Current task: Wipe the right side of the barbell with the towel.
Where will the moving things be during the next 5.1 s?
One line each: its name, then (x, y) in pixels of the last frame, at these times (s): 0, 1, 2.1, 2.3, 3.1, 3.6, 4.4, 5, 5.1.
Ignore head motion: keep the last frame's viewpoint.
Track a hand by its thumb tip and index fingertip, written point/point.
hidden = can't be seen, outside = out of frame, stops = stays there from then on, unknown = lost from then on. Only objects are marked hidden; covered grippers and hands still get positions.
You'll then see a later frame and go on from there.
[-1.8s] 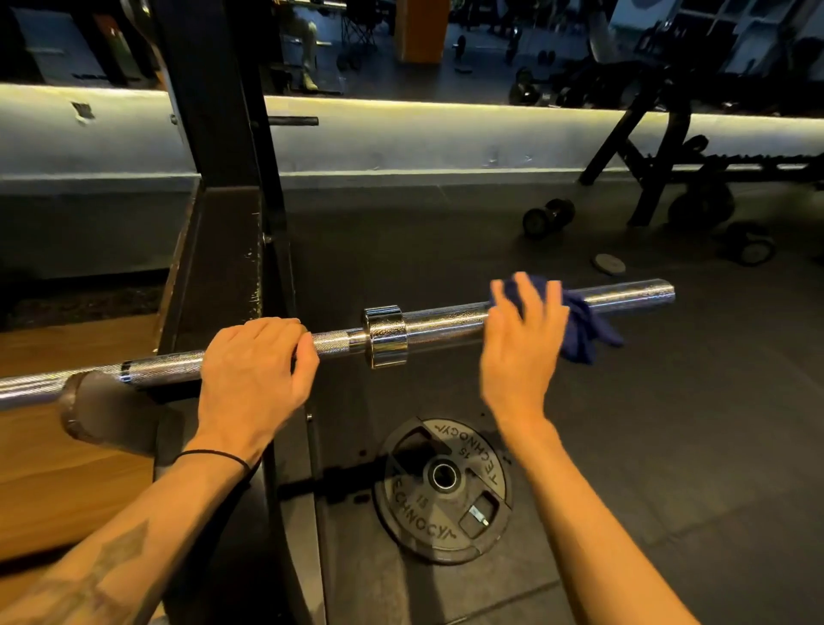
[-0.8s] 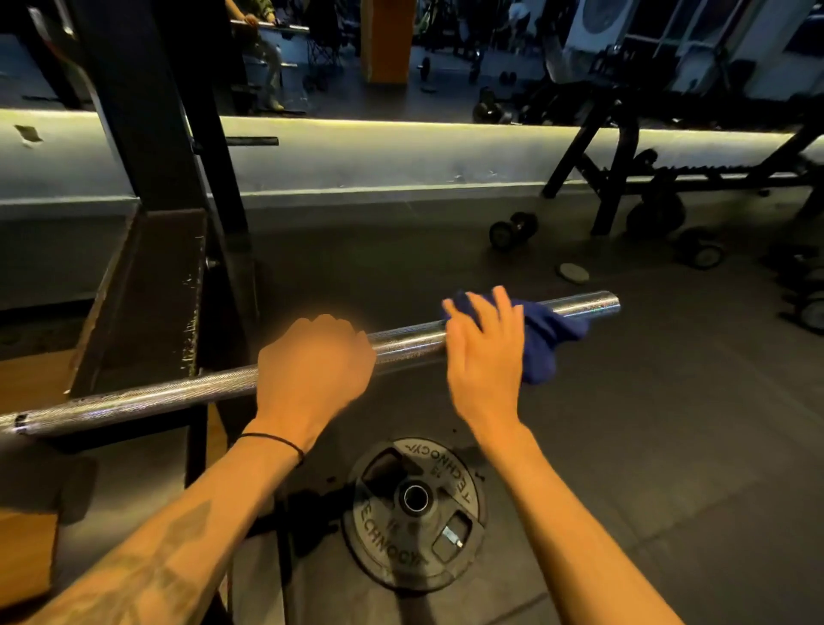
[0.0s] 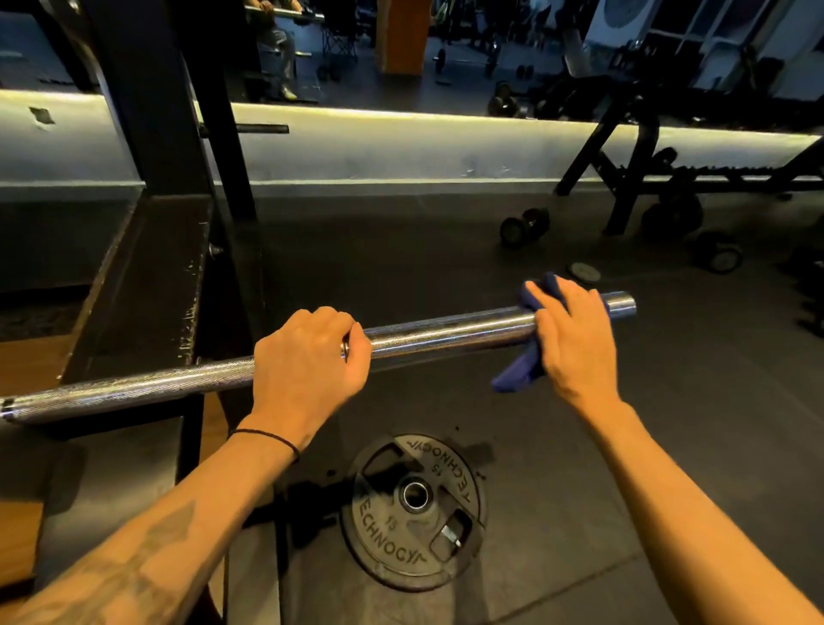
dark blue towel: (538, 329) (553, 323) (602, 303) (511, 336) (576, 319) (581, 320) (540, 320) (526, 327) (455, 342)
right hand: (545, 309)/(534, 283) (487, 314)/(480, 294) (574, 293)/(568, 287) (471, 327)/(460, 306) (584, 292)/(583, 274) (585, 292)/(585, 276) (498, 318)/(501, 294) (481, 318)/(483, 297) (408, 343)/(404, 316)

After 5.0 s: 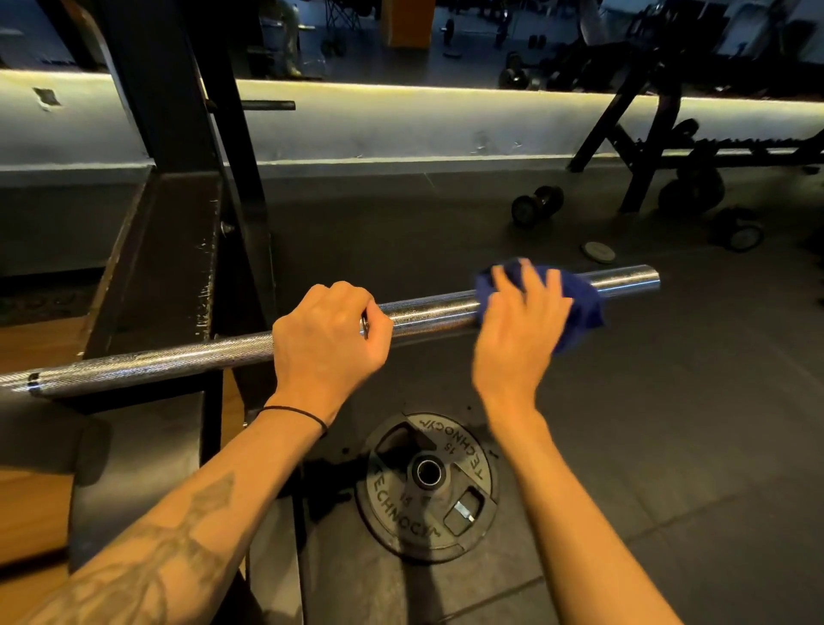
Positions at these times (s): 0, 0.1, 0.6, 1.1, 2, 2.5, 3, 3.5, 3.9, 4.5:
dark blue towel: (547, 303) (474, 319) (509, 316) (561, 293) (486, 314) (506, 313) (453, 320) (467, 314) (368, 331) (338, 339)
left hand: (371, 301)/(362, 315) (370, 304)/(361, 317) (370, 304)/(362, 316) (369, 304)/(362, 317) (371, 305)/(363, 318) (234, 363)/(221, 328) (237, 368)/(225, 332) stops
right hand: (500, 294)/(502, 273) (426, 320)/(420, 292) (449, 308)/(474, 264) (537, 285)/(546, 267) (471, 311)/(473, 279) (476, 294)/(479, 282) (447, 295)/(451, 281) (451, 292)/(441, 288) (377, 313)/(379, 277) (334, 324)/(332, 286)

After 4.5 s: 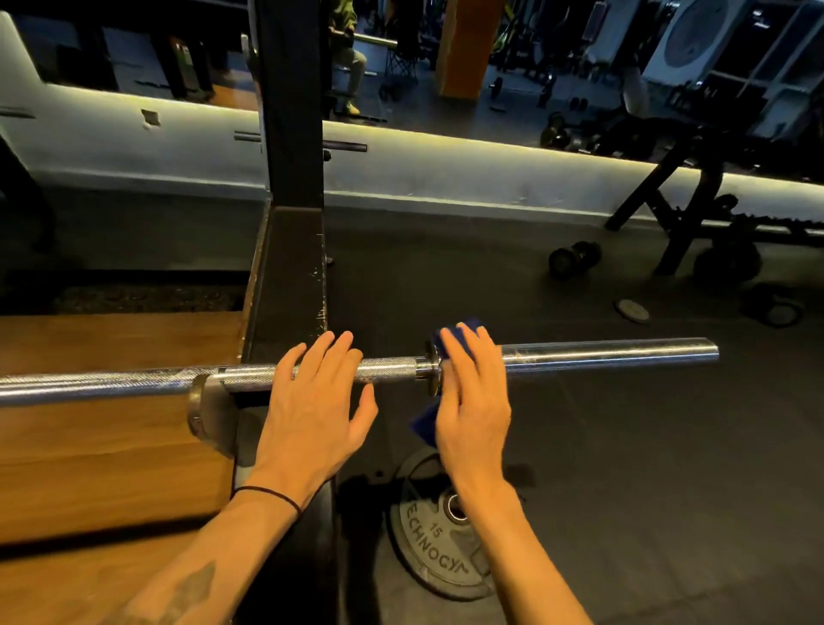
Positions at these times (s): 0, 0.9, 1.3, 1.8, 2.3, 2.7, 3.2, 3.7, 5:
dark blue towel: (453, 374) (594, 357) (556, 355) (574, 356) (571, 377) (523, 360) (500, 367) (505, 361) (388, 364)
left hand: (365, 389)/(351, 357) (370, 391)/(351, 359) (398, 370)/(346, 369) (401, 362)/(347, 369) (348, 386)/(320, 366) (309, 384)/(329, 343) (324, 370)/(340, 327) (322, 351)/(305, 373) (349, 349)/(344, 339)
right hand: (453, 361)/(451, 329) (591, 338)/(602, 313) (505, 368)/(511, 326) (588, 350)/(593, 334) (590, 367)/(596, 340) (507, 360)/(501, 336) (477, 370)/(478, 340) (488, 363)/(495, 334) (364, 370)/(366, 347)

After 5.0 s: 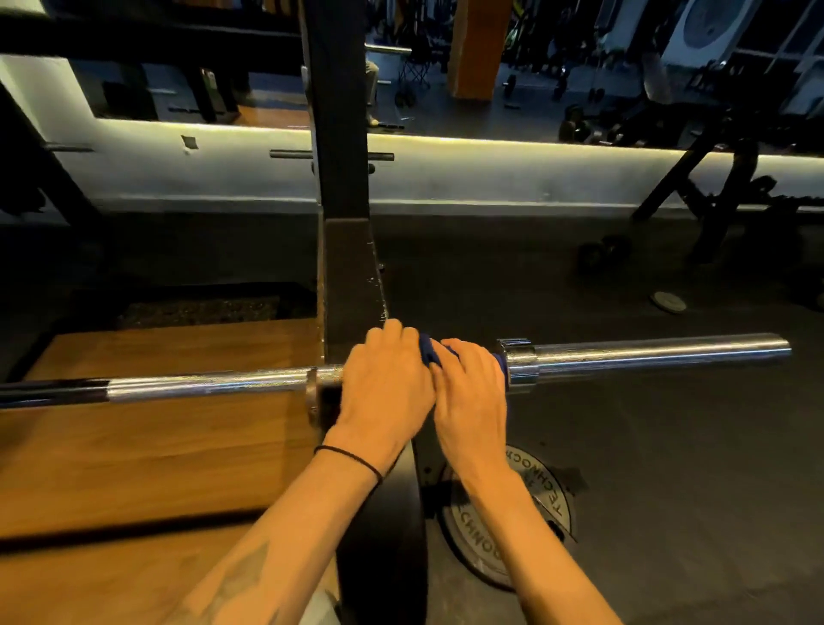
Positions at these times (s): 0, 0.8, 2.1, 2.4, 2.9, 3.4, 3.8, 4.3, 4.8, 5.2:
dark blue towel: (457, 357) (386, 367) (376, 383) (454, 362) (447, 360) (430, 364) (438, 369) (444, 372) (439, 375) (415, 375)
left hand: (423, 345)/(415, 337) (263, 350)/(250, 391) (256, 363)/(243, 383) (262, 369)/(247, 386) (261, 363)/(245, 392) (260, 349)/(258, 385) (264, 350)/(266, 375) (269, 360)/(260, 391) (197, 361)/(176, 390) (188, 355)/(168, 388)
right hand: (436, 363)/(434, 343) (382, 389)/(372, 354) (362, 424)/(333, 358) (439, 404)/(452, 348) (426, 391)/(434, 353) (407, 391)/(419, 338) (446, 378)/(457, 341) (446, 380)/(456, 350) (430, 378)/(441, 352) (415, 372)/(413, 348)

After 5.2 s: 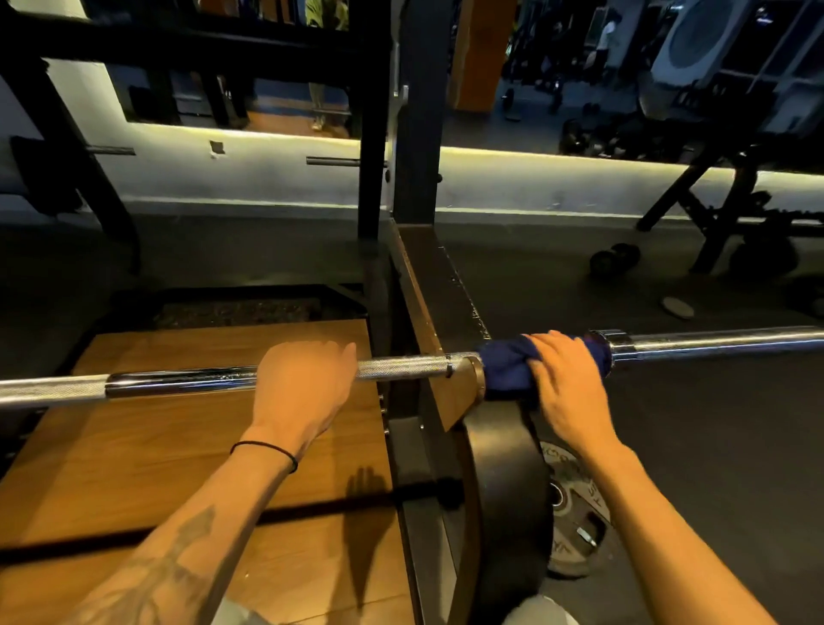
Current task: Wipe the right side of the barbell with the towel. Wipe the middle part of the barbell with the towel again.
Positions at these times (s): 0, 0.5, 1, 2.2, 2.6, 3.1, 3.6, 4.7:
dark blue towel: (534, 365) (547, 365) (553, 363) (494, 312) (408, 373) (382, 382) (412, 378) (413, 371)
left hand: (352, 343)/(330, 373) (353, 343)/(332, 375) (349, 344)/(332, 373) (353, 344)/(336, 374) (316, 352)/(300, 379) (278, 350)/(271, 376) (280, 350)/(273, 373) (277, 351)/(269, 379)
right hand: (538, 361)/(527, 341) (549, 359)/(549, 340) (539, 364)/(543, 341) (535, 260)/(522, 292) (387, 385)/(384, 341) (380, 393)/(367, 343) (379, 401)/(382, 344) (378, 360)/(385, 345)

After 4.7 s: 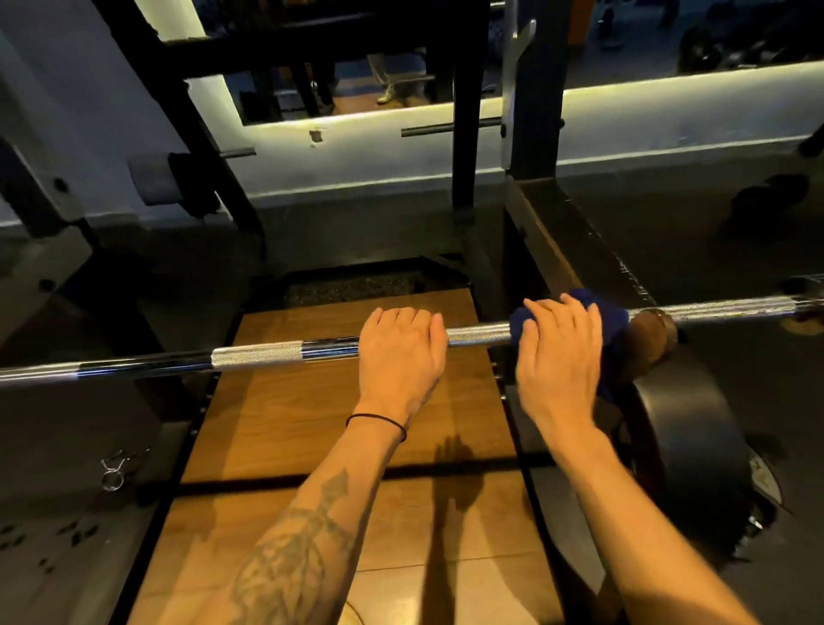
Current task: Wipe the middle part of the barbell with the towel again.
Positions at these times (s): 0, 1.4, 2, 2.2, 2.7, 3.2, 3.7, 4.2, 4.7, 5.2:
dark blue towel: (573, 329) (461, 342) (467, 335) (485, 334) (486, 347) (432, 341) (431, 340) (444, 338) (459, 339) (468, 343)
left hand: (436, 313)/(427, 340) (372, 320)/(355, 343) stops
right hand: (536, 319)/(536, 304) (431, 342)/(430, 316) (424, 326)/(436, 302) (457, 339)/(459, 308) (478, 334)/(472, 302) (408, 348)/(404, 312) (400, 346)/(399, 314) (405, 345)/(404, 314) (415, 348)/(418, 315) (415, 341)/(417, 317)

